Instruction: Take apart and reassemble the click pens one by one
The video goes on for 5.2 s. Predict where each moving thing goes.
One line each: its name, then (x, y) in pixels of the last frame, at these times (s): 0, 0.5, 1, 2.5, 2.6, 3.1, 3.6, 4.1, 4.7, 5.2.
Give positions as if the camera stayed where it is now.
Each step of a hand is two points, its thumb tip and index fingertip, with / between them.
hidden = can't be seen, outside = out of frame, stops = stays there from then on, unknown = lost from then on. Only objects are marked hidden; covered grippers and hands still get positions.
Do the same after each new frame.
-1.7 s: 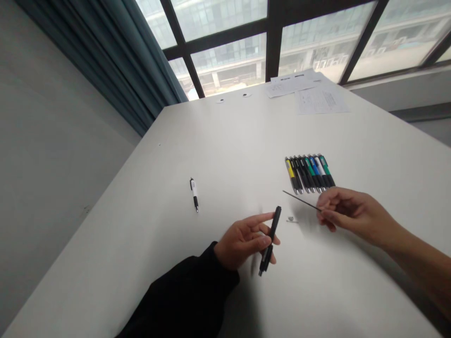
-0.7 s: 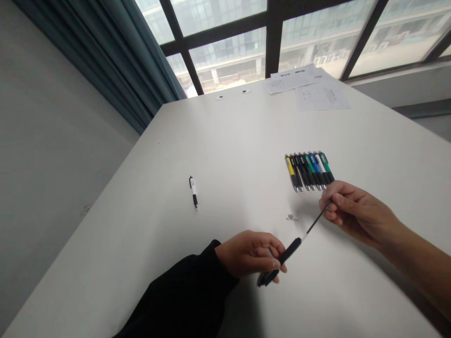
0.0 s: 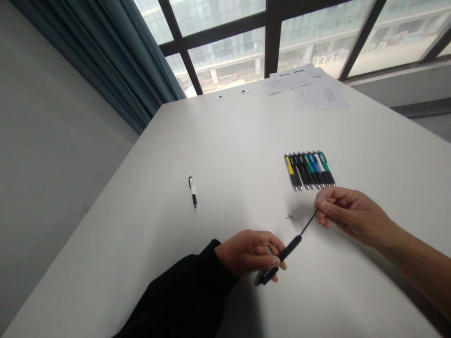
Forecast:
thin ink refill: (309, 222) (302, 234) hidden hidden hidden hidden hidden hidden hidden hidden
silver pen tip cone: (290, 215) (290, 215) (290, 215) (290, 215) (290, 215) (290, 215) (290, 215) (303, 230) (302, 232) (301, 234)
small pen spring: (291, 219) (291, 219) (291, 219) (311, 219) (309, 221) (302, 233) hidden hidden hidden hidden
left hand: (284, 265)/(284, 257) (287, 265)/(286, 256) (288, 271)/(288, 259) (286, 267)/(285, 257) (285, 268)/(286, 258) (286, 268)/(287, 257) (287, 268)/(285, 257) (286, 266)/(285, 256) (286, 266)/(284, 256) (285, 255)/(286, 259)
right hand: (317, 206)/(318, 211) (302, 237)/(309, 243) (304, 244)/(309, 246) (311, 219)/(327, 234) (310, 222)/(327, 235) (302, 236)/(304, 241) (302, 225)/(291, 226) (307, 231)/(304, 232) (301, 233)/(304, 239) (304, 235)/(308, 240)

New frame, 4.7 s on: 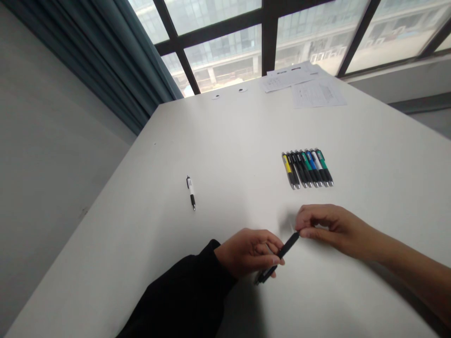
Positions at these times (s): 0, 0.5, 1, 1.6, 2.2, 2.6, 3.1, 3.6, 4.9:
black click pen: (280, 255) (277, 250) (277, 252) (278, 252) (280, 253) (274, 212) (272, 233) (268, 227) (282, 172)
left hand: (284, 265)/(283, 255) (283, 254)/(284, 258) (282, 257)/(287, 258) (282, 257)/(287, 255) (285, 262)/(287, 254) (247, 212)/(251, 205) (265, 211)/(264, 195) (263, 208)/(258, 193) (201, 200)/(191, 199)
right hand: (299, 231)/(302, 237) (302, 233)/(306, 239) (299, 235)/(301, 236) (300, 235)/(313, 243) (295, 237)/(320, 245) (298, 211)/(318, 242) (281, 264)/(283, 270) (279, 256)/(289, 267) (287, 190)/(289, 196)

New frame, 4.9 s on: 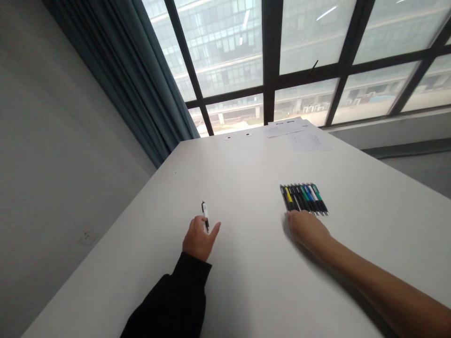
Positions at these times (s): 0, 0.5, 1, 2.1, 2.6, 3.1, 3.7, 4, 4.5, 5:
white click pen with black grip: (205, 216) (247, 221) (267, 232) (266, 230) (266, 230) (266, 232) (267, 234) (267, 234) (267, 232) (267, 229)
left hand: (216, 222)/(206, 221) (233, 232)/(236, 230) (248, 237)/(246, 233) (243, 229)/(244, 237) (244, 229)/(244, 239) (243, 228)/(244, 244) (242, 228)/(240, 252) (243, 229)/(241, 254) (246, 232)/(244, 244) (247, 235)/(245, 238)
right hand: (290, 217)/(292, 224) (282, 224)/(283, 225) (287, 228)/(294, 235) (288, 227)/(291, 237) (288, 225)/(293, 238) (287, 225)/(297, 241) (288, 225)/(299, 243) (288, 225)/(300, 244) (288, 227)/(297, 240) (287, 228)/(293, 235)

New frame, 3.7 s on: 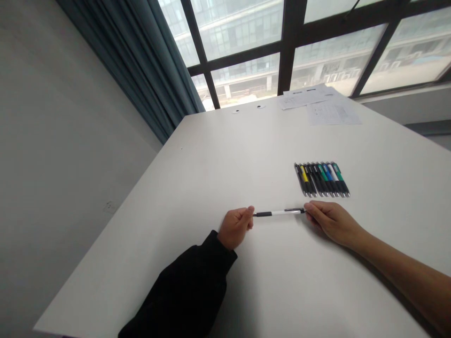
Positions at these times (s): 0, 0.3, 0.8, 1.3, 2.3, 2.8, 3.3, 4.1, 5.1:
white click pen with black grip: (278, 212) (278, 213) (279, 211) (278, 208) (280, 211) (280, 213) (265, 216) (266, 228) (253, 233)
left hand: (253, 206)/(250, 228) (253, 207)/(250, 230) (257, 210)/(254, 221) (258, 212)/(254, 215) (257, 210)/(256, 221) (255, 208)/(258, 227) (258, 213)/(260, 210) (267, 211)/(255, 199) (273, 223)/(267, 247)
right hand: (303, 205)/(313, 223) (303, 205)/(314, 224) (303, 207)/(311, 220) (301, 207)/(307, 215) (303, 206)/(314, 222) (304, 206)/(319, 226) (285, 230)/(298, 255) (273, 245)/(279, 272) (283, 230)/(284, 251)

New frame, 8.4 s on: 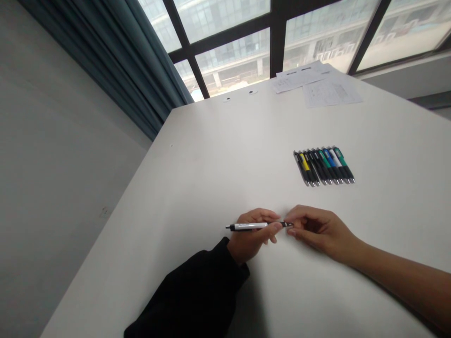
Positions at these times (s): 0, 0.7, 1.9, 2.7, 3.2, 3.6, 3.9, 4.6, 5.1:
white click pen with black grip: (256, 225) (254, 224) (249, 223) (251, 225) (248, 224) (233, 213) stops
silver pen tip cone: (290, 224) (285, 225) (287, 210) (291, 212) stops
small pen spring: hidden hidden hidden (285, 227) (284, 228) (293, 223) (295, 219) (292, 215) (292, 216)
left hand: (283, 225)/(279, 222) (283, 231)/(277, 226) (279, 224)/(268, 227) (283, 235)/(270, 227) (281, 231)/(268, 226) (261, 212)/(248, 211) (262, 211)/(251, 213) stops
right hand: (289, 232)/(286, 226) (287, 232)/(286, 232) (295, 216)/(289, 215) (294, 234)/(289, 234) (293, 234)/(290, 234) (302, 227)/(303, 228) (300, 220)/(300, 222) (301, 217)/(300, 219) (299, 216)/(300, 218)

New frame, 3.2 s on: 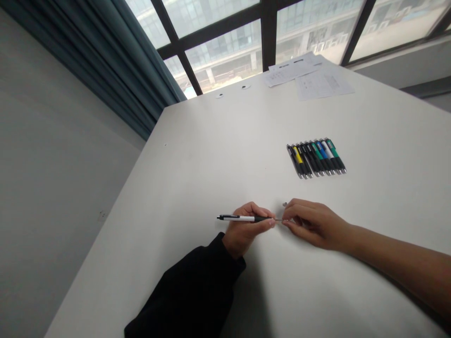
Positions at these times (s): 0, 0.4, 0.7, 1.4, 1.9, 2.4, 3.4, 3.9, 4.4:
white click pen with black grip: (245, 219) (229, 209) (230, 208) (231, 208) (231, 208) (246, 219) (230, 210) (232, 211) (248, 218)
small pen spring: (280, 221) (289, 215) (290, 211) (288, 207) (287, 208) (288, 208) (289, 208) (289, 208) hidden
thin ink refill: hidden (260, 206) (262, 206) (262, 206) (263, 207) (281, 224) (287, 210) (285, 209) (283, 208)
left hand: (277, 224)/(264, 220) (257, 206)/(245, 206) (258, 205)/(247, 207) (258, 206)/(248, 207) (258, 206)/(247, 208) (276, 225)/(263, 222) (251, 208)/(242, 207) (231, 209)/(239, 210) (258, 224)/(260, 220)
right hand: (288, 226)/(285, 226) (298, 218)/(298, 219) (295, 212)/(296, 214) (296, 209)/(295, 211) (294, 208)/(296, 210) (293, 224)/(289, 221) (306, 214)/(307, 216) (304, 211)/(308, 213) (298, 233)/(295, 222)

